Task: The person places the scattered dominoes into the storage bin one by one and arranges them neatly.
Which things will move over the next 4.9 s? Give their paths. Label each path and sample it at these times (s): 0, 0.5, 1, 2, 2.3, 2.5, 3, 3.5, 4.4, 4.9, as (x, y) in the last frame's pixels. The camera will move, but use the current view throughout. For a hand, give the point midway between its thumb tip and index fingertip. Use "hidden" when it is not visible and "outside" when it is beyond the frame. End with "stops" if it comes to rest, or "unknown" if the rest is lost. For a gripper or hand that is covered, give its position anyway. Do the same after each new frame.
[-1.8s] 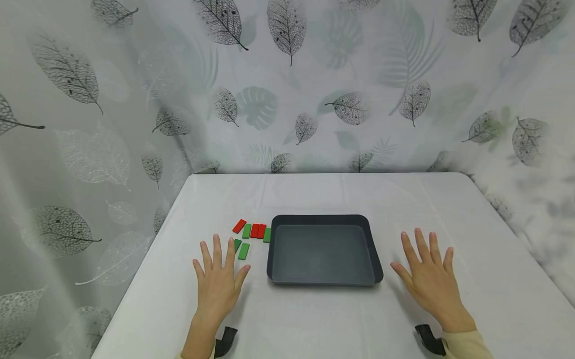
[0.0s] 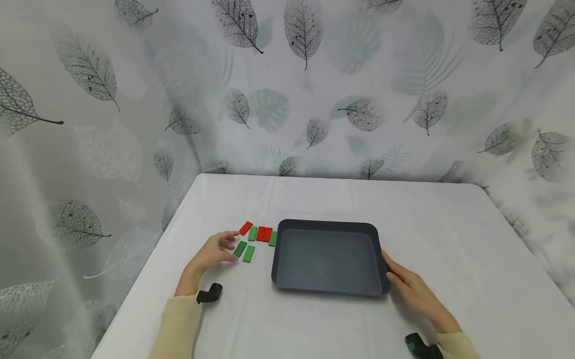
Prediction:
dark green domino: (240, 248) (240, 248) (239, 247) (312, 229) (342, 237) (355, 242) (369, 252) (372, 258) stops
left hand: (241, 246) (243, 249) (242, 249) (315, 231) (344, 237) (357, 243) (370, 253) (374, 258) (360, 246) (274, 230)

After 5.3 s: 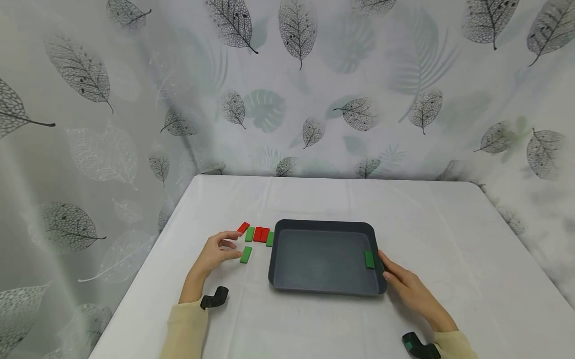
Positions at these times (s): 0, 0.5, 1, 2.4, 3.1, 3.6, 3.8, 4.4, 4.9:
light green domino: (246, 255) (246, 255) (246, 254) (334, 231) (359, 249) (361, 255) stops
left hand: (245, 244) (247, 254) (248, 255) (336, 232) (361, 249) (364, 255) stops

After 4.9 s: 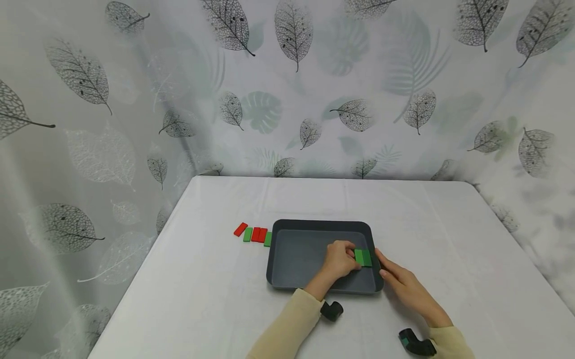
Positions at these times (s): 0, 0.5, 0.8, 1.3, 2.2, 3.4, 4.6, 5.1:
red domino: (241, 229) (241, 229) (241, 229) (241, 229) (242, 230) (247, 215) (343, 242) (350, 253)
left hand: (361, 257) (333, 222) (275, 200) (237, 218) (241, 229) (250, 215) (346, 243) (353, 254)

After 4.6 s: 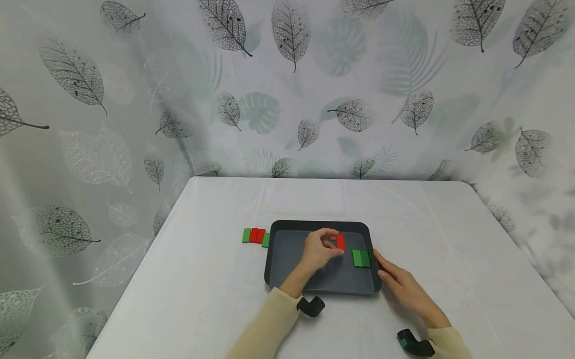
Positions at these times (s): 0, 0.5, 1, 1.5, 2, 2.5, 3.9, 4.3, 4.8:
red domino: (341, 242) (348, 254) stops
light green domino: (246, 235) (246, 235) (246, 235) (246, 235) (246, 235) hidden (246, 235) (246, 235) (243, 222)
left hand: (343, 244) (351, 254) (352, 258) (352, 258) (342, 239) (263, 212) (247, 236) (246, 236) (245, 224)

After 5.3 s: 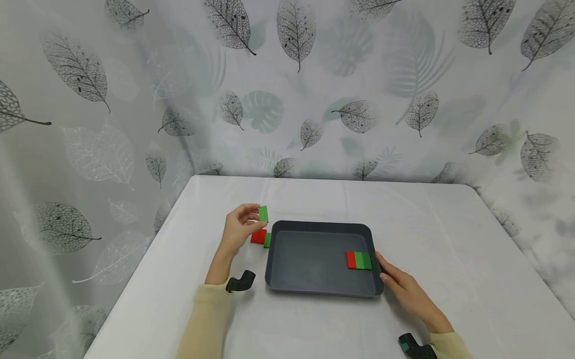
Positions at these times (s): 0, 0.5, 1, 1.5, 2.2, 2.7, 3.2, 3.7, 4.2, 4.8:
light green domino: (263, 214) (303, 217) (331, 235) (342, 251) (343, 257) stops
left hand: (265, 215) (305, 219) (333, 236) (345, 252) (346, 259) (346, 261) (346, 261) (316, 221) (252, 216) (256, 234)

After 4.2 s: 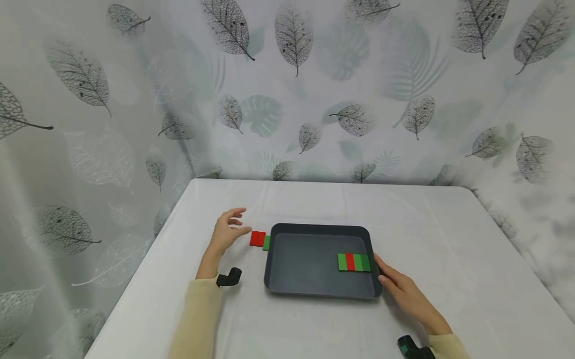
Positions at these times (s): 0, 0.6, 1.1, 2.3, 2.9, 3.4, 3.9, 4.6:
red domino: (254, 238) (254, 238) (254, 238) (260, 211) (300, 225) (324, 235) (333, 247) (334, 259)
left hand: (251, 219) (256, 236) (256, 238) (263, 211) (302, 225) (326, 236) (336, 249) (338, 259)

